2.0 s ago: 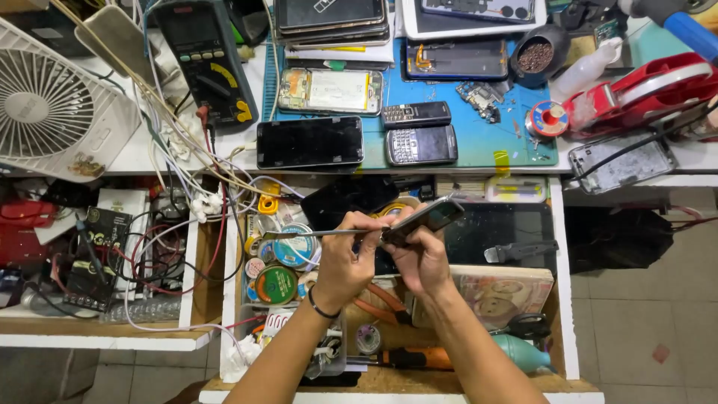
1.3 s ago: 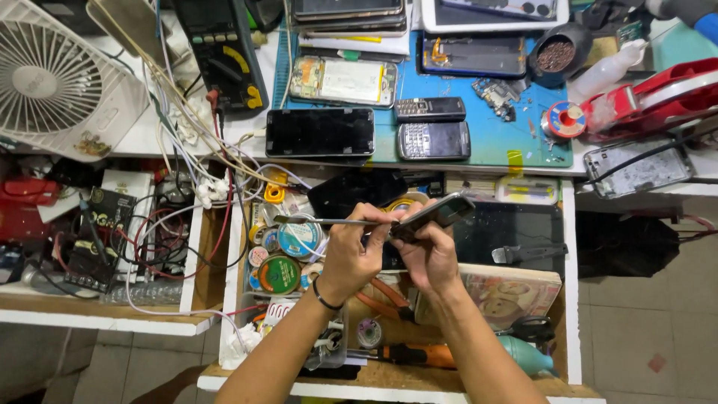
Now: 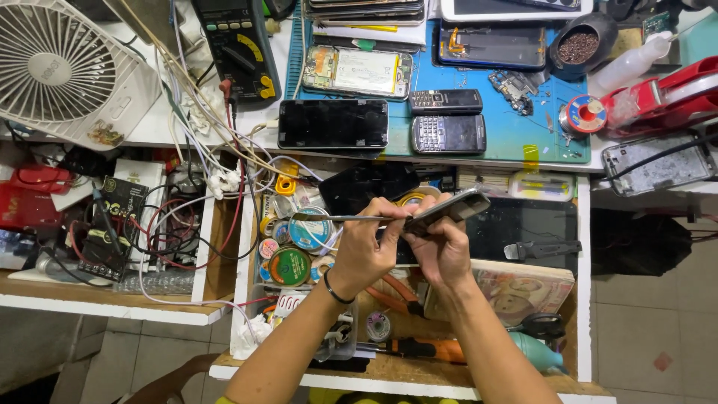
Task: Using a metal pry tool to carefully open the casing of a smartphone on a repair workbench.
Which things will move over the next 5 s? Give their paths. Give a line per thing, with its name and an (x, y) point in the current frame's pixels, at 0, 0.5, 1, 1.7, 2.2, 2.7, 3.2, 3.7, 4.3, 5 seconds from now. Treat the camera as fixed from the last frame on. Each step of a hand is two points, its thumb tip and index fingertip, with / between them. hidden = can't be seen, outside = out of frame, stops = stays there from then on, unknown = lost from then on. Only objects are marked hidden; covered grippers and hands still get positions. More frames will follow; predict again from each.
black smartphone: (449, 209) (456, 209) (452, 205) (449, 200) (448, 201) (457, 208) stops
metal pry tool: (350, 218) (315, 247) (358, 274) (311, 241) (327, 237) (352, 248) (352, 252) (360, 252) (358, 249) (360, 244)
left hand: (408, 215)/(409, 218) (363, 216)/(364, 211) (384, 215)/(390, 212) (379, 207)/(373, 205) (382, 200)/(383, 193) (423, 224)/(424, 220) (420, 226)/(422, 220) (431, 229)/(431, 227) stops
right hand: (427, 229)/(440, 216) (438, 227)/(446, 213) (433, 226)/(442, 203) (438, 200)/(429, 186) (434, 201)/(428, 193) (451, 204)/(441, 204) (449, 202)/(442, 202) (450, 201)/(450, 212) (442, 204)/(433, 218) (439, 203)/(430, 216)

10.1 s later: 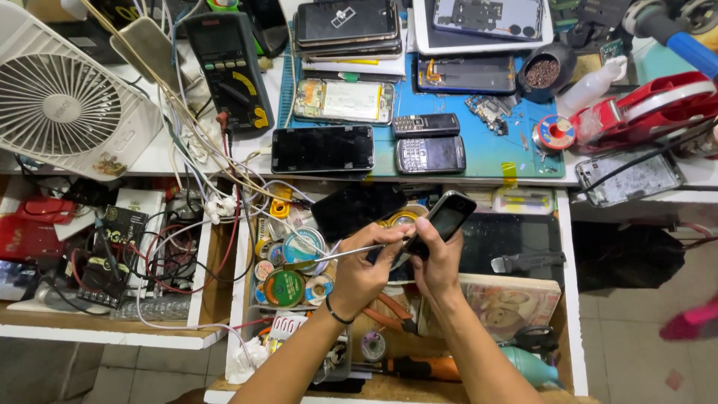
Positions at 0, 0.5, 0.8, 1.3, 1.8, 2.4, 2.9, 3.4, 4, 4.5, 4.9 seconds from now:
right hand: (419, 216)/(420, 223) (419, 216)/(419, 224) (418, 216)/(419, 225) (420, 216)/(420, 224) (418, 216)/(418, 223) (417, 216)/(419, 223) (417, 217)/(414, 226) (418, 215)/(414, 226) (417, 221)/(411, 233) stops

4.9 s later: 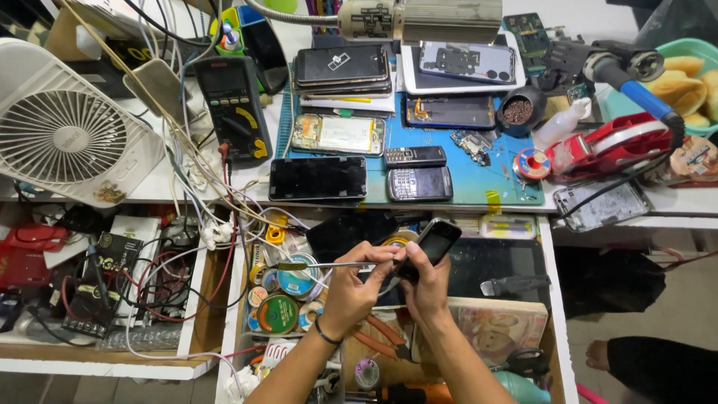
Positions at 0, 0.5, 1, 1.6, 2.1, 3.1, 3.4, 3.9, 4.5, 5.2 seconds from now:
right hand: (409, 245)/(403, 259) (410, 244)/(404, 258) (411, 243)/(403, 256) (411, 240)/(406, 252) (414, 240)/(405, 254) (412, 240)/(412, 249) (412, 239)/(410, 250) (439, 240)/(403, 253) (409, 243)/(404, 258) (410, 243)/(405, 258)

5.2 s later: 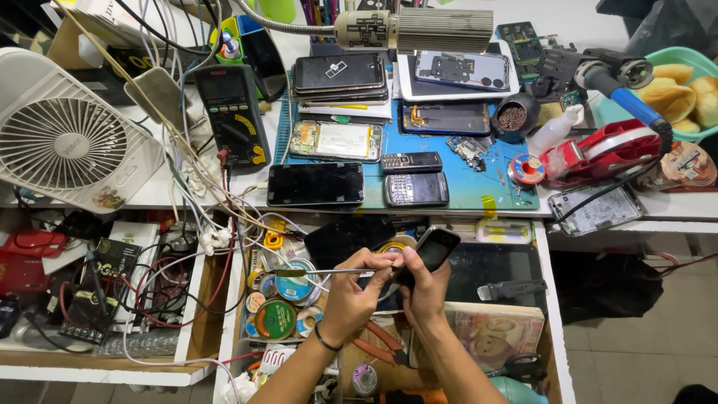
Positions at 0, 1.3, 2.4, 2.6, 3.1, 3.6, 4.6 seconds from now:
right hand: (406, 248)/(401, 264) (406, 248)/(400, 263) (408, 250)/(401, 265) (407, 250)/(401, 265) (407, 250)/(401, 264) (406, 251)/(402, 265) (473, 253)/(412, 260)

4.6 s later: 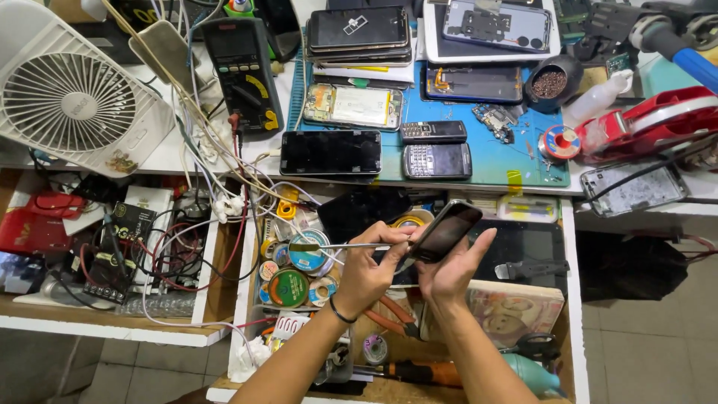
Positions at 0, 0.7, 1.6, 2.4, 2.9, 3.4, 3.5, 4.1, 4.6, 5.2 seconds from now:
black smartphone: (445, 231) (446, 232) (445, 232) (445, 230) (445, 230) (444, 228) (442, 230) (439, 229) (431, 231) (441, 228)
metal pry tool: (348, 246) (348, 246) (348, 245) (348, 244) (347, 245) (347, 243) (346, 243) (345, 237) (348, 216) (344, 239)
left hand: (411, 241)/(408, 241) (411, 242)/(408, 242) (411, 242)/(408, 242) (412, 241)/(409, 241) (412, 241)/(409, 243) (411, 239)/(409, 240) (410, 238)/(408, 239) (407, 235)/(405, 237) (400, 232)/(401, 231) (400, 235)/(402, 233)
right hand: (495, 232)/(430, 235) (493, 230)/(433, 236) (491, 229)/(431, 235) (492, 229)/(431, 235) (491, 230)/(429, 235) (472, 220)/(421, 228) (448, 218)/(425, 227) (431, 219)/(420, 227) (427, 220)/(414, 227) (428, 220)/(421, 227)

